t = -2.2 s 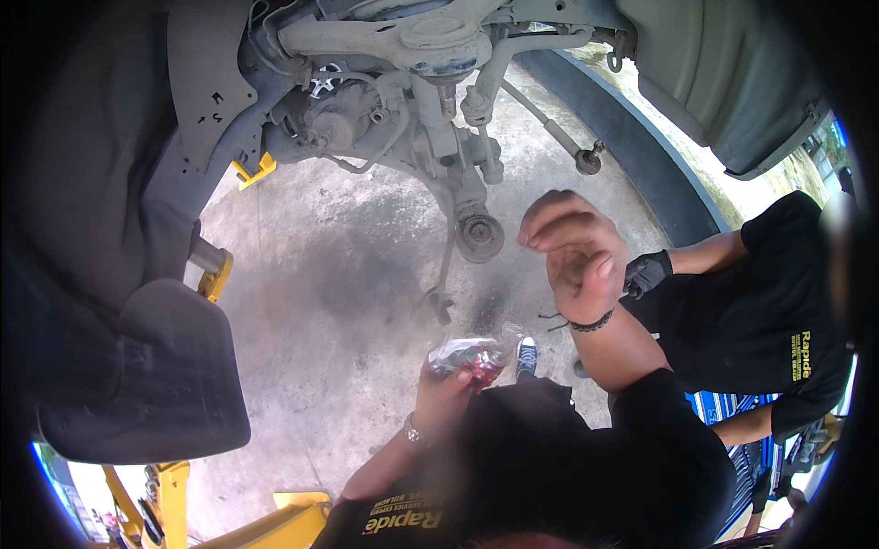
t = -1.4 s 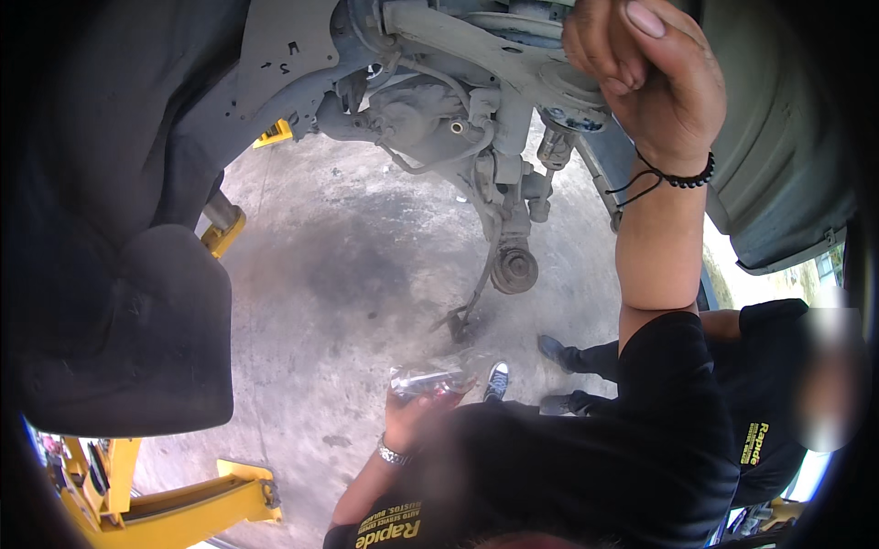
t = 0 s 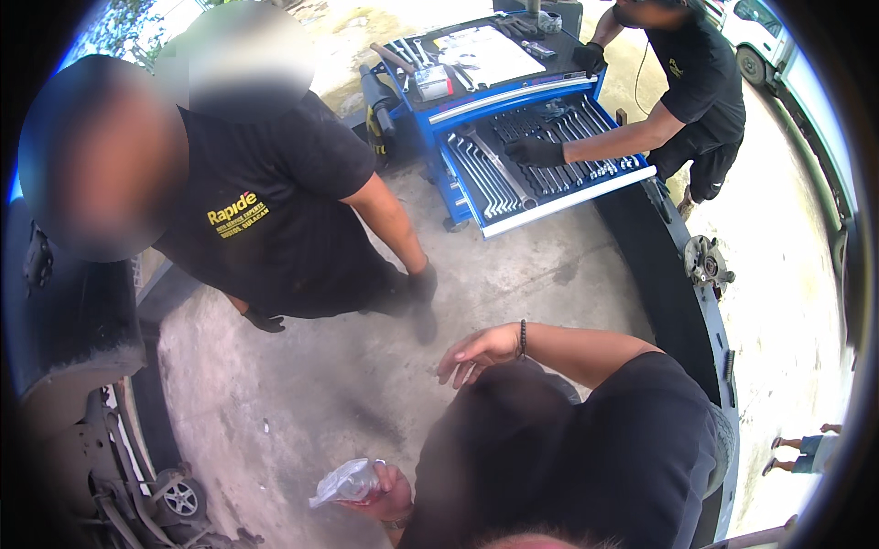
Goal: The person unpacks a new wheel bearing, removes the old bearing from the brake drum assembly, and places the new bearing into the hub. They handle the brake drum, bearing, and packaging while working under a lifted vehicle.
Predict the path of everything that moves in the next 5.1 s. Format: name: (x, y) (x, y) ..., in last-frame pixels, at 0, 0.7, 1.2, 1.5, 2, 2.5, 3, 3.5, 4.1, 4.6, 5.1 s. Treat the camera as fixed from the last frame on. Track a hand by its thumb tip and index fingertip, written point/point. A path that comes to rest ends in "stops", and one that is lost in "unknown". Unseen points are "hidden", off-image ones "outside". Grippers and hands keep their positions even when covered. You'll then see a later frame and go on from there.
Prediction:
bearing in clear plastic bag with red print: (350, 483) (356, 435) (349, 430) (322, 412) (298, 333) (301, 322) (299, 326) (292, 341) (304, 352) (315, 368) (336, 396)
silver combination wrench: (420, 52) (420, 52) (420, 52) (420, 52) (420, 52) (420, 52) (420, 52) (420, 52) (420, 52) (420, 52) (406, 26)
left hand: (330, 500)/(345, 471) (340, 450)/(352, 420) (336, 446)/(349, 415) (314, 426)/(326, 398) (290, 344)/(305, 323) (291, 330)/(303, 314) (293, 337)/(307, 319) (293, 352)/(309, 330) (298, 362)/(311, 340) (309, 382)/(319, 356) (328, 412)/(335, 382)
right hand: (454, 356)/(442, 372) (432, 203)/(425, 213) (414, 259)/(411, 265) (416, 249)/(414, 252) (389, 163)/(385, 166) (400, 67)/(399, 69) (355, 73)/(345, 41) (337, 66)/(318, 59) (359, 123)/(339, 115) (408, 54)/(409, 57) (415, 25)/(431, 29)

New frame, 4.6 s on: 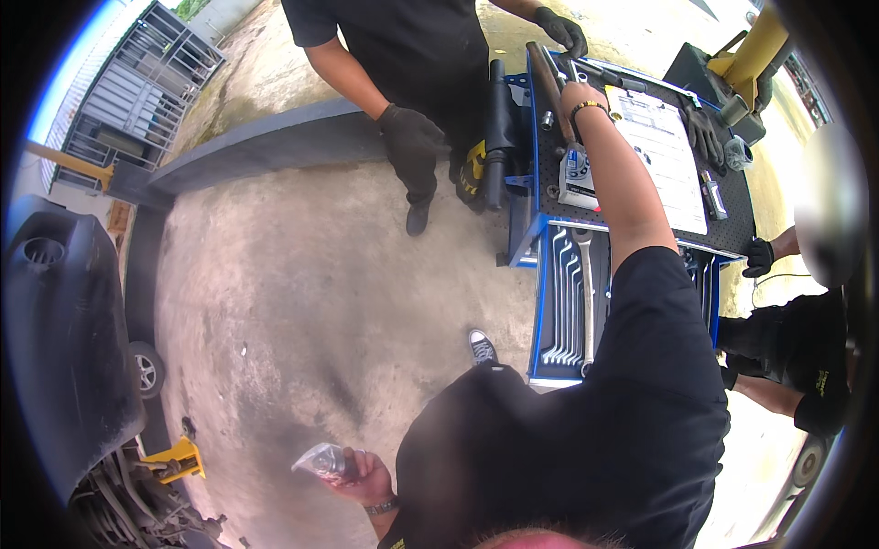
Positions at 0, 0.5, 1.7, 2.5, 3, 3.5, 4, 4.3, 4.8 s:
bearing in clear plastic bag with red print: (324, 461) (337, 486) outside outside outside outside outside outside outside
silver combination wrench: (571, 71) (605, 79) outside outside outside outside outside outside outside
left hand: (317, 472)/(331, 452) (326, 494)/(339, 475) outside outside outside outside outside outside outside
right hand: (573, 95)/(571, 96) (620, 92)/(633, 108) unknown

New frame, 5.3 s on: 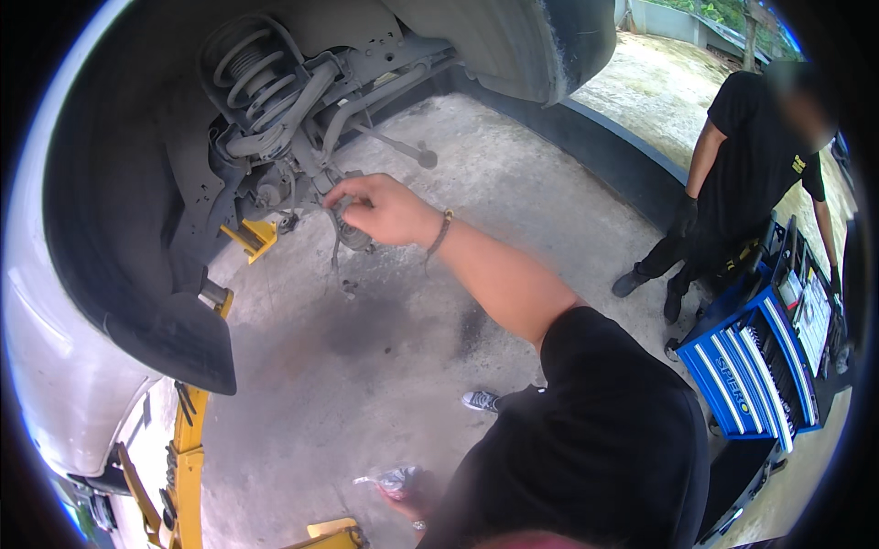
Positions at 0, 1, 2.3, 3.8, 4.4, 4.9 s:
bearing in clear plastic bag with red print: (393, 480) (607, 312) (646, 268) (646, 306) (736, 319) (783, 271)
silver combination wrench: (667, 174) (796, 306) (807, 310) stops
small white, blue and red bearing box: (791, 291) (791, 291) (791, 291) (791, 291) (791, 291) (801, 320)
left hand: (373, 482)/(395, 473) (571, 309)/(595, 318) (613, 276)/(615, 268) (569, 307)/(603, 299) (719, 328)/(715, 324) (772, 278)/(766, 275)
right hand: (351, 215)/(336, 207) (763, 315)/(763, 315) (715, 266)/(707, 244) (662, 288)/(660, 282) (782, 293)/(797, 282) (796, 337)/(812, 306)

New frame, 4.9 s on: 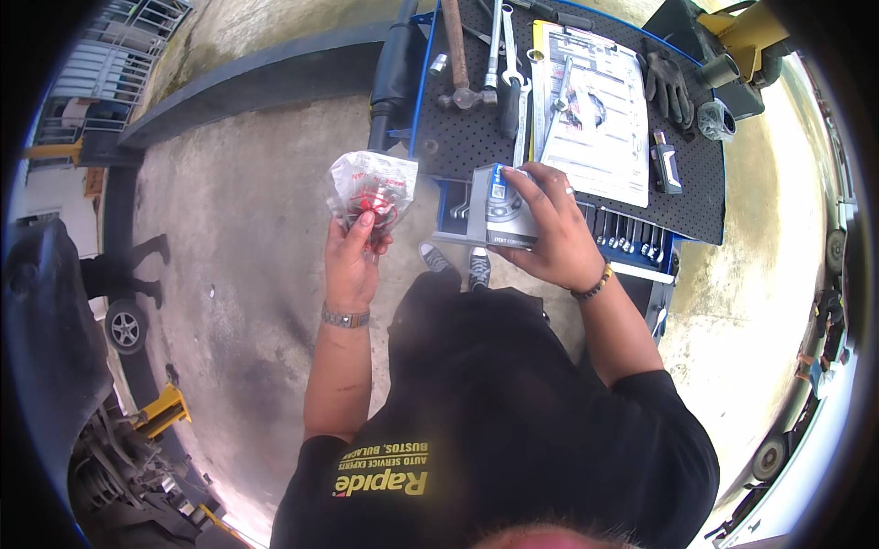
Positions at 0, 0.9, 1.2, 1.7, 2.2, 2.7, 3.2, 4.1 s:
bearing in clear plastic bag with red print: (372, 189) (489, 144) (489, 144) (489, 144) (489, 144) (489, 144) hidden hidden
small white, blue and red bearing box: (503, 206) (677, 250) (701, 217) (696, 196) (697, 197) (697, 197) (697, 197) hidden
ring seal in patterned plastic packet: (584, 107) (584, 107) (584, 107) (582, 101) (664, 253) (656, 370) (643, 431) (621, 417)
left hand: (365, 215)/(364, 203) (477, 184)/(457, 141) (492, 180)/(467, 148) (587, 128)/(581, 129) (653, 238)/(662, 226) (650, 367)/(657, 361) (653, 422)/(654, 418) (632, 413)/(635, 408)
right hand: (505, 247)/(511, 174) (658, 269)/(706, 233) (691, 236)/(724, 200) (691, 210)/(713, 186) (671, 274)/(671, 250) (652, 396)/(654, 385) (642, 445)/(641, 437) (618, 426)/(611, 423)

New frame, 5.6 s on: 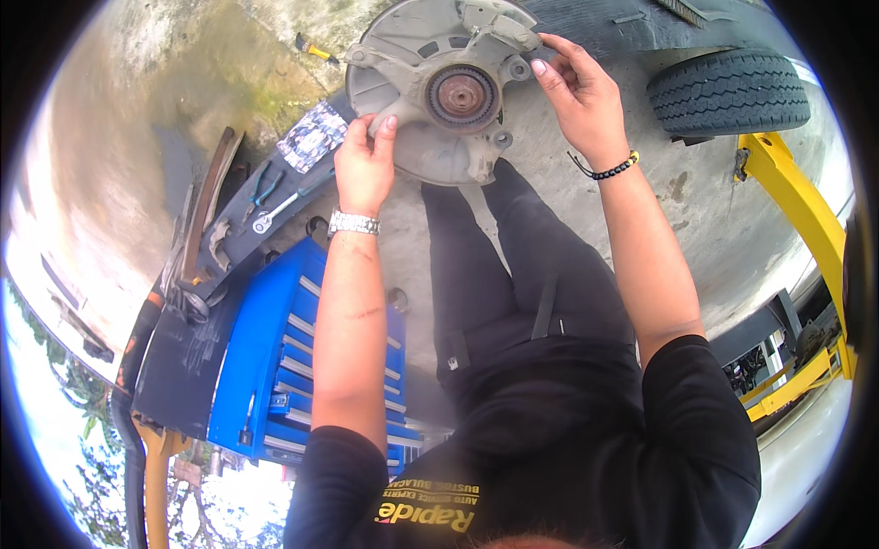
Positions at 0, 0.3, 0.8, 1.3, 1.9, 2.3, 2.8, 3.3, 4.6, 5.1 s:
steering knuckle and hub assembly with backing plate: (446, 93) (438, 90) (431, 83) (436, 83) (489, 77) (506, 75) (486, 75) (469, 115) (528, 68) (499, 109)
left hand: (392, 120)/(377, 120) (383, 121)/(376, 123) (385, 123)/(373, 126) (394, 137)/(373, 111) (474, 124)/(446, 92) (502, 124)/(483, 85) (465, 43)/outside (416, 95)/(396, 70) outside (518, 15)/outside
right hand: (531, 70)/(548, 39) (489, 129)/(515, 100) (452, 112)/(466, 91) (459, 167)/(509, 132) (516, 150)/(545, 128) (532, 137)/(558, 116) (523, 132)/(559, 112) (507, 154)/(540, 119) (576, 106)/(557, 110) (547, 121)/(530, 128)

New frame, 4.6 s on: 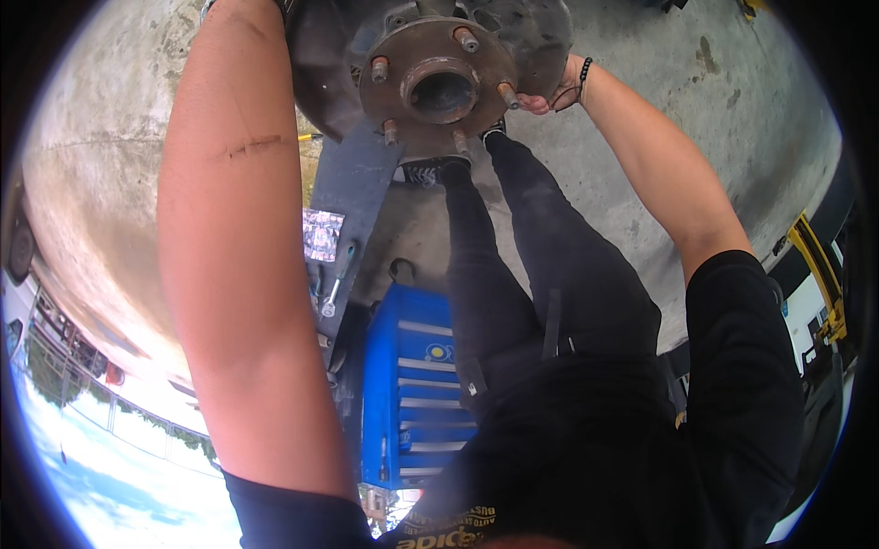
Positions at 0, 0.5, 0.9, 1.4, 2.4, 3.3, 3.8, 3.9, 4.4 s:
steering knuckle and hub assembly with backing plate: (434, 62) (418, 134) (388, 154) (387, 147) (349, 146) (351, 148) (348, 144) (345, 143) (357, 149)
left hand: outside (312, 81)/(297, 74) (292, 118)/(278, 107) (408, 236)/(307, 193) (297, 178)/(287, 174) (320, 191)/(288, 167) (308, 180)/(289, 158) (302, 174)/(288, 152) (329, 184)/(284, 182)
right hand: (504, 63)/(491, 80) (478, 108)/(480, 117) (465, 123)/(475, 128) (465, 151)/(463, 163) (414, 156)/(417, 184) (421, 165)/(424, 185) (413, 166)/(412, 180) (406, 166)/(409, 179) (394, 155)/(404, 181)

